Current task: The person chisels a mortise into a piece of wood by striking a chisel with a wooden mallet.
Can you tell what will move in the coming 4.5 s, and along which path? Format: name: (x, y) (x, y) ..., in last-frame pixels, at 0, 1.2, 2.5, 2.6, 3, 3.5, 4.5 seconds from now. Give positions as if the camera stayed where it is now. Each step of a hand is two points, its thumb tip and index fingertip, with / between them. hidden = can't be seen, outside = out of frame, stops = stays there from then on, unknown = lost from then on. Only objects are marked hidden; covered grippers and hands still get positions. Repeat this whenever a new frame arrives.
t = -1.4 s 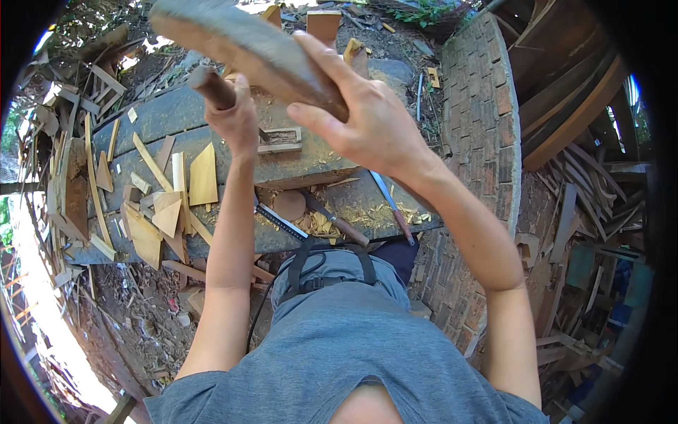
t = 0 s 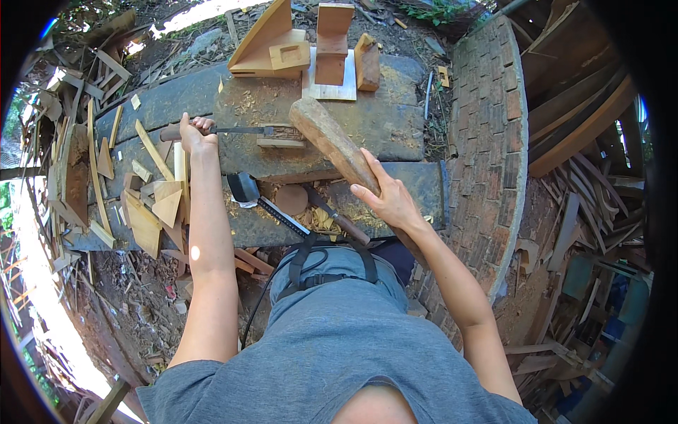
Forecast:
wooden club mallet: (352, 164) (281, 113) (354, 164) (354, 165) (354, 164) (353, 164) (367, 137)
wood-handled mortise chisel: (212, 130) (234, 128) (208, 122) (207, 120) (226, 93) (237, 83) (265, 76)
left hand: (182, 113)/(189, 122) (223, 94)/(222, 102) (188, 92)/(194, 109) (188, 88)/(192, 106) (210, 54)/(214, 68) (230, 42)/(228, 55) (282, 42)/(267, 47)
right hand: (354, 188)/(366, 149) (298, 166)/(299, 69) (363, 192)/(370, 147) (364, 192)/(371, 146) (363, 192)/(371, 148) (363, 193)/(372, 147) (364, 158)/(380, 111)

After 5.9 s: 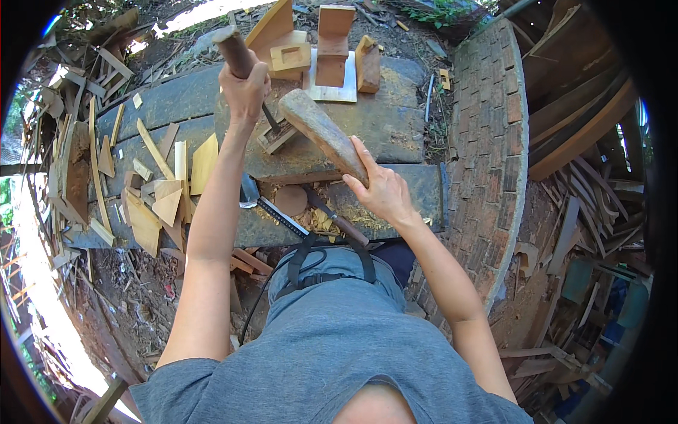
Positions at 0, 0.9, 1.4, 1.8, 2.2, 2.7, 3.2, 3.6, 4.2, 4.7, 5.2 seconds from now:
wooden club mallet: (344, 155) (339, 161) (341, 161) (341, 161) (341, 160) (298, 67) (323, 92) (338, 164) stops
wood-handled mortise chisel: (251, 87) (239, 87) (229, 91) (226, 91) (230, 87) (239, 88) (235, 92) (236, 90) (212, 103) (232, 89) (235, 88)
left hand: (261, 64)/(256, 67) (249, 58)/(246, 64) (234, 60)/(231, 68) (228, 61)/(225, 69) (230, 56)/(225, 64) (251, 61)/(240, 50) (248, 71)/(241, 69) (252, 71)/(244, 72) (203, 73)/(197, 85) (234, 58)/(230, 71) (240, 57)/(237, 67)
right hand: (348, 179)/(358, 137) (337, 185)/(352, 142) (338, 186)/(353, 143) (338, 187)/(352, 144) (340, 186)/(355, 145) (282, 99)/(301, 16) (314, 120)/(335, 55) (340, 189)/(351, 147) (340, 182)/(347, 146) (340, 183)/(348, 147) unknown

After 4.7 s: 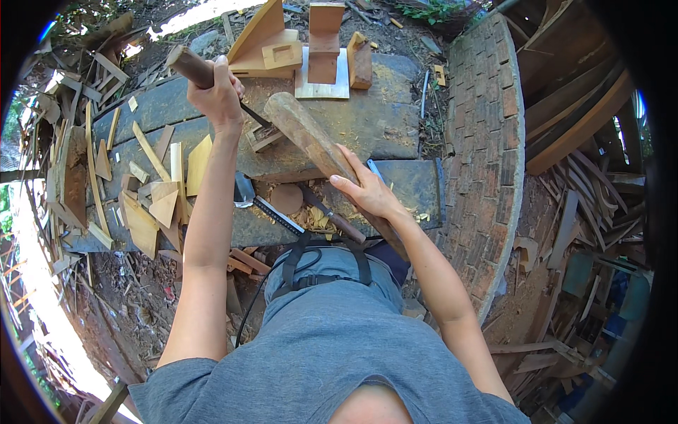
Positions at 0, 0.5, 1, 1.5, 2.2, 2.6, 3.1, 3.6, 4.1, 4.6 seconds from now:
wooden club mallet: (334, 163) (334, 163) (334, 163) (277, 63) (313, 61) (306, 71) (332, 151) (331, 155) (335, 160) (338, 159)
wood-handled mortise chisel: (222, 89) (225, 88) (224, 90) (237, 92) (242, 87) (262, 91) (222, 97) (233, 94) (215, 93) (232, 82)
left hand: (225, 58)/(221, 71) (230, 57)/(227, 67) (230, 61)/(227, 73) (243, 66)/(236, 65) (255, 65)/(244, 61) (282, 70)/(269, 63) (220, 72)/(212, 78) (251, 79)/(239, 82) (216, 65)/(213, 71) (241, 53)/(238, 60)

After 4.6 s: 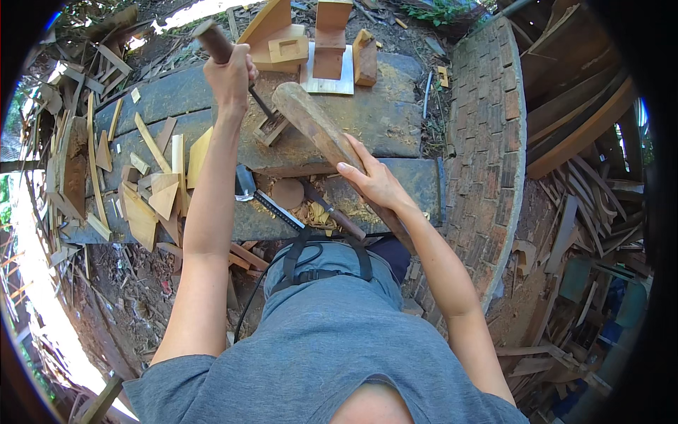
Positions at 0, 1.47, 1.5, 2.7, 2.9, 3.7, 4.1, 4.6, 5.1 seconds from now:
wooden club mallet: (341, 155) (344, 155) (344, 151) (372, 107) (344, 145) (337, 150) (338, 150) (338, 150) (342, 126)
wood-handled mortise chisel: (237, 74) (251, 71) (250, 72) (274, 71) (254, 78) (217, 91) (210, 99) (212, 97) (229, 81)
left hand: (248, 45)/(244, 52) (258, 41)/(254, 50) (259, 41)/(256, 50) (296, 55)/(287, 57) (271, 62)/(263, 64) (213, 61)/(209, 71) (199, 68)/(196, 80) (202, 67)/(200, 79) (231, 49)/(227, 59)
right hand: (340, 166)/(347, 139) (339, 159)/(349, 132) (341, 155)/(350, 129) (367, 102)/(377, 73) (337, 152)/(349, 119) (335, 163)/(346, 131) (335, 163)/(345, 133) (335, 164)/(345, 133) (335, 123)/(342, 100)

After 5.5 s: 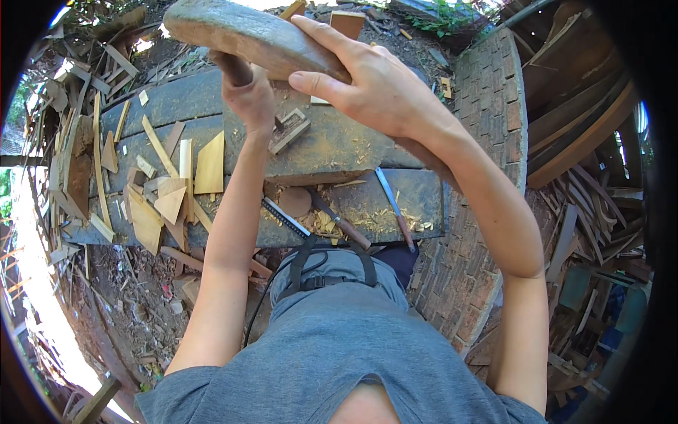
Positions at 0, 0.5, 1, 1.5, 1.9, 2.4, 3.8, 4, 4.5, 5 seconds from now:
wooden club mallet: (318, 66) (362, 59) (351, 140) (345, 151) (338, 156) (335, 148) (335, 155) (335, 155) (338, 159) (355, 164)
wood-handled mortise chisel: (252, 90) (244, 84) (247, 82) (264, 80) (259, 85) (261, 90) (223, 106) (226, 108) (234, 116) (243, 102)
left hand: (256, 58)/(249, 55) (251, 57)/(245, 64) (256, 58)/(246, 65) (288, 62)/(278, 64) (281, 65)/(272, 68) (284, 79)/(275, 82) (205, 76)/(207, 86) (213, 78)/(214, 89) (227, 84)/(222, 96) (241, 75)/(235, 85)
right hand: (296, 82)/(308, 23) (312, 39)/outside (347, 153)/(358, 117) (346, 173)/(356, 133) (342, 181)/(352, 137) (337, 172)/(349, 130) (334, 177)/(347, 136) (335, 177)/(347, 136) (334, 172)/(344, 138) (359, 180)/(367, 150)

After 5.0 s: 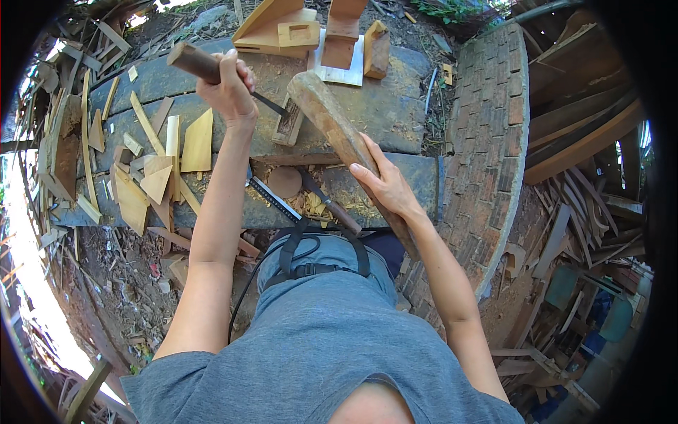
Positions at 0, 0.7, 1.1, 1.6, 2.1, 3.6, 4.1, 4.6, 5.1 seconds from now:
wooden club mallet: (350, 148) (358, 148) (440, 78) (408, 96) (356, 143) (347, 112) stops
wood-handled mortise chisel: (233, 81) (260, 66) (300, 56) (308, 64) (257, 49) (213, 95) (224, 88) (220, 92) (217, 93)
left hand: (232, 52)/(225, 62) (273, 32)/(266, 40) (321, 45)/(312, 37) (332, 58)/(325, 47) (265, 24)/(258, 28) (208, 65)/(199, 76) (217, 54)/(209, 66) (217, 58)/(212, 71) (209, 61)/(201, 71)
right hand: (353, 166)/(363, 134) (358, 161)/(371, 131) (431, 90)/(451, 22) (391, 109)/(419, 46) (354, 163)/(367, 122) (421, 303)/(436, 295) (409, 362)/(401, 356) (403, 339)/(398, 334) (412, 293)/(411, 290)

